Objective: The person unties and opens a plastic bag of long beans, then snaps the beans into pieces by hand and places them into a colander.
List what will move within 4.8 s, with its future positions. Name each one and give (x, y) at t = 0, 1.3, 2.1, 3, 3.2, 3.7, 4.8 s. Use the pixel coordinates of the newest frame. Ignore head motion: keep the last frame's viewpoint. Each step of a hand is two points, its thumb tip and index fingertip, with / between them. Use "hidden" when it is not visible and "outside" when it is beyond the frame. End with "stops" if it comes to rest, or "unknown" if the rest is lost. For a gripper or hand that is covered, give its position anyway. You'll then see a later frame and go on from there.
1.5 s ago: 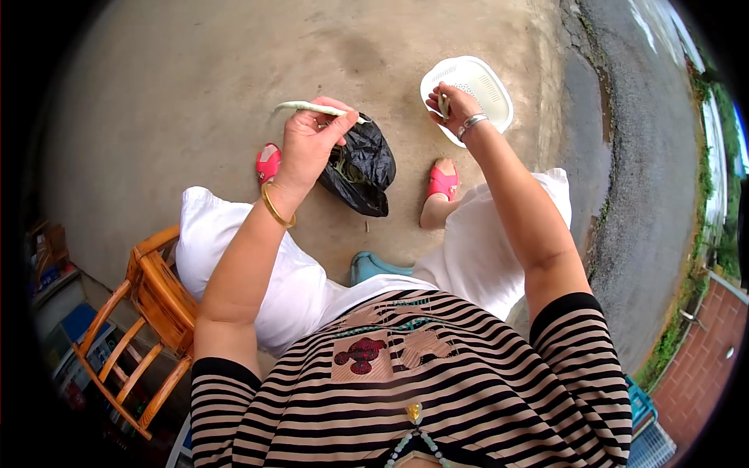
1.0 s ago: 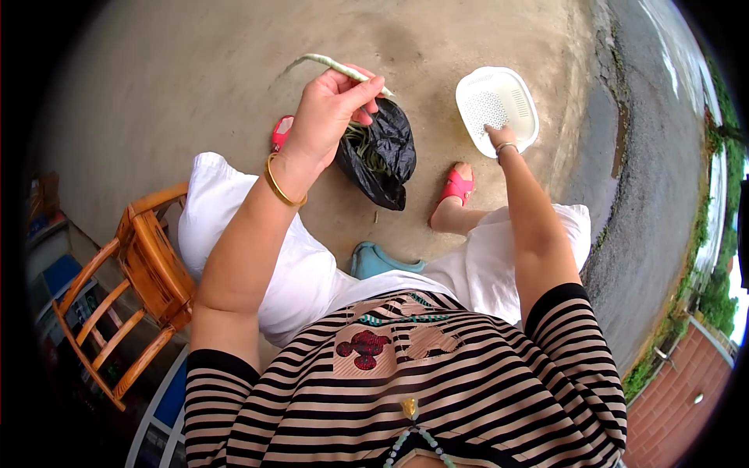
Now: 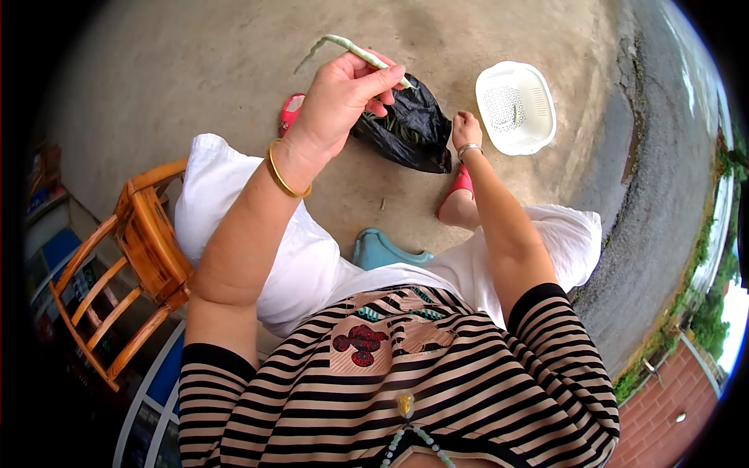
black plastic bag of long beans: (410, 129) (403, 132) (418, 151) stops
pale green long bean: (353, 48) (347, 60) (372, 88) (404, 77) (414, 85) (408, 88) (396, 89)
left hand: (397, 67)/(397, 74) (394, 89)/(392, 92) (398, 97)/(400, 108) (421, 99)/(418, 104) (421, 100)/(427, 103) (423, 127)/(424, 85) (398, 83)/(402, 95)
right hand: (457, 115)/(459, 113) (412, 187)/(417, 185) (405, 163)/(412, 146) (436, 125)/(436, 120) (441, 111)/(439, 108) (401, 201)/(407, 197) (419, 140)/(427, 134)

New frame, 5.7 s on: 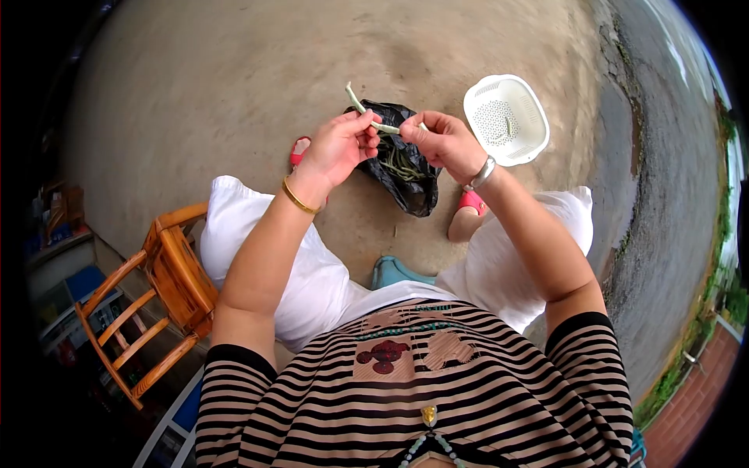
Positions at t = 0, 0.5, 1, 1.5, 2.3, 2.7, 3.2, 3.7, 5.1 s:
pale green long bean: (365, 112) (377, 104) (384, 110) (373, 110) (379, 121) (373, 123) (373, 117) (390, 120) (397, 131)
handful of snapped bean pieces: (421, 128) (426, 137) (463, 101) hidden hidden (441, 124) (426, 145) (428, 133) (424, 144)
left hand: (368, 112)/(376, 120) (392, 137)/(396, 122) (397, 149)/(404, 124) (392, 146)/(393, 120) (389, 128)/(397, 125) (405, 136)/(412, 129) (385, 121)/(392, 127) (401, 142)/(411, 134) (406, 169)/(404, 135)
right hand: (405, 129)/(408, 136) (403, 148)/(410, 146) (440, 99)/(442, 106) (405, 210)/(398, 201) (408, 134)/(404, 141) (440, 106)/(436, 108) (401, 149)/(408, 139) (409, 138)/(415, 140) (401, 151)/(407, 152)

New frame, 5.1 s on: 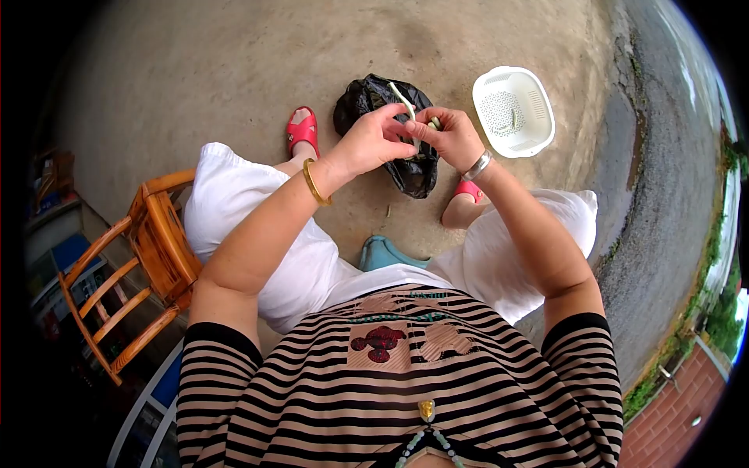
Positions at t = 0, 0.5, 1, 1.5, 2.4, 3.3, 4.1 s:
pale green long bean: (407, 106) (392, 113) (387, 102) (397, 106) (398, 115) (407, 122) (411, 129)
handful of snapped bean pieces: (434, 123) (427, 132) (450, 118) (446, 118) (444, 129) (444, 126) (446, 135)
left hand: (414, 146)/(414, 111) (400, 111)/(400, 122) (389, 100)/(394, 109) (401, 107)/(408, 112) (400, 120)/(407, 119) (408, 138)/(413, 120) (399, 116)/(400, 120)
right hand: (409, 126)/(415, 129) (409, 139)/(411, 131) (425, 115)/(424, 103) (416, 127)/(424, 121) (425, 138)/(428, 134) (410, 126)/(417, 130) (416, 137)/(418, 133)

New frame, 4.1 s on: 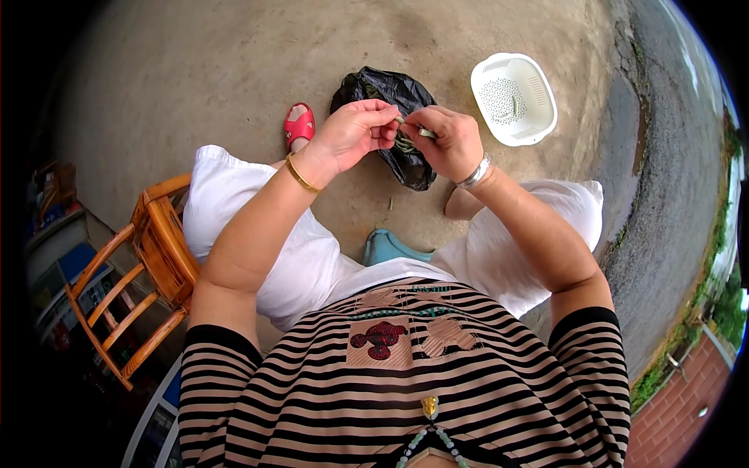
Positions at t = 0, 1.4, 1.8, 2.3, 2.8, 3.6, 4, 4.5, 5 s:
black plastic bag of long beans: (396, 143) (396, 143) (396, 143) (366, 115) (375, 114) (393, 129) stops
curved pale green long bean: hidden hidden hidden hidden hidden hidden (390, 100) (373, 86) (355, 38)
handful of snapped bean pieces: (427, 133) (545, 113) (531, 109) (513, 105) stops
left hand: (392, 109)/(394, 113) (383, 164)/(369, 161) (374, 147)/(361, 143) (321, 82)/(323, 76) (329, 81)/(328, 73) (327, 87)/(325, 77) (334, 95)/(333, 83) (365, 112)/(365, 108) (347, 77)/(357, 81)
right hand: (411, 130)/(413, 126) (554, 97)/(546, 105) (478, 110)/(475, 110) (412, 114)/(409, 104) (405, 105)/(402, 102) (408, 112)/(408, 107) (410, 102)/(414, 94) (412, 65)/(412, 57) (440, 33)/(440, 22)

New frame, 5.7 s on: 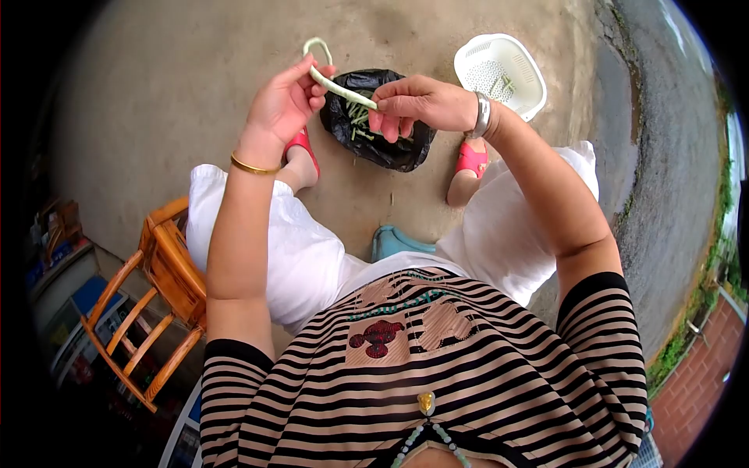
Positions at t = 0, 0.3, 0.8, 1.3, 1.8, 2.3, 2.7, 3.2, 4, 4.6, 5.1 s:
curved pale green long bean: (322, 78) (330, 65) (333, 58) (339, 60) (357, 42) (366, 38) (358, 61) (274, 51) (261, 48) (287, 40) (304, 32)
left hand: (308, 58)/(316, 64) (310, 56)/(315, 59) (311, 55)/(311, 59) (314, 53)/(317, 54) (330, 55)/(340, 54) (365, 79)/(368, 62) (359, 99)/(364, 76) (292, 66)/(287, 56) (280, 53)/(277, 48) (298, 49)/(295, 45) (319, 41)/(316, 32)
right hand: (378, 104)/(379, 127) (384, 82)/(370, 105) (389, 63)/(390, 81) (382, 79)/(377, 85) (395, 101)/(403, 98) (386, 109)/(395, 122) (392, 64)/(397, 81) (379, 175)/(381, 172) unknown

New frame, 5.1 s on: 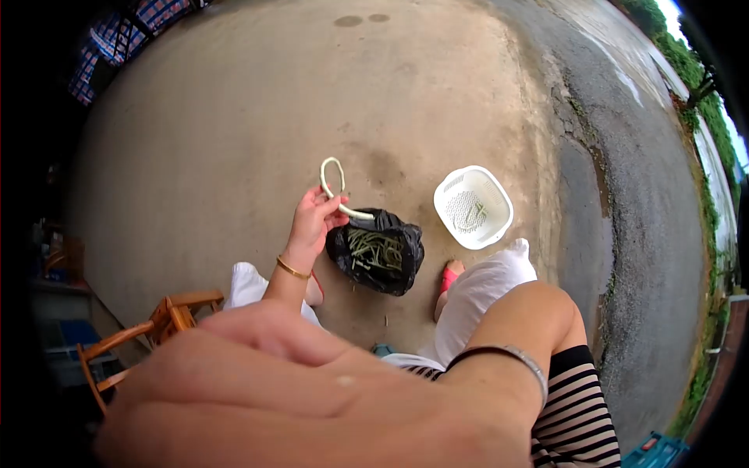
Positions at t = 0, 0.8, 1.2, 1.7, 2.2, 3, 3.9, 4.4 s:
curved pale green long bean: (325, 187) (350, 204) (340, 198) (340, 197) (325, 190) (338, 201) (347, 213) (345, 201)
left hand: (335, 196)/(333, 187) (347, 194)/(348, 194) (336, 193)/(337, 193) (337, 192)/(336, 193) (350, 195)/(339, 195) (346, 199)/(344, 204) (356, 211)/(357, 218) (348, 209)/(353, 213)
right hand: outside (377, 203)/(368, 224) (380, 211)/(381, 217) (378, 211)/(379, 215) (380, 213)/(384, 214) (385, 277)/(384, 275) (370, 227)/(366, 219) (383, 207)/(382, 195)

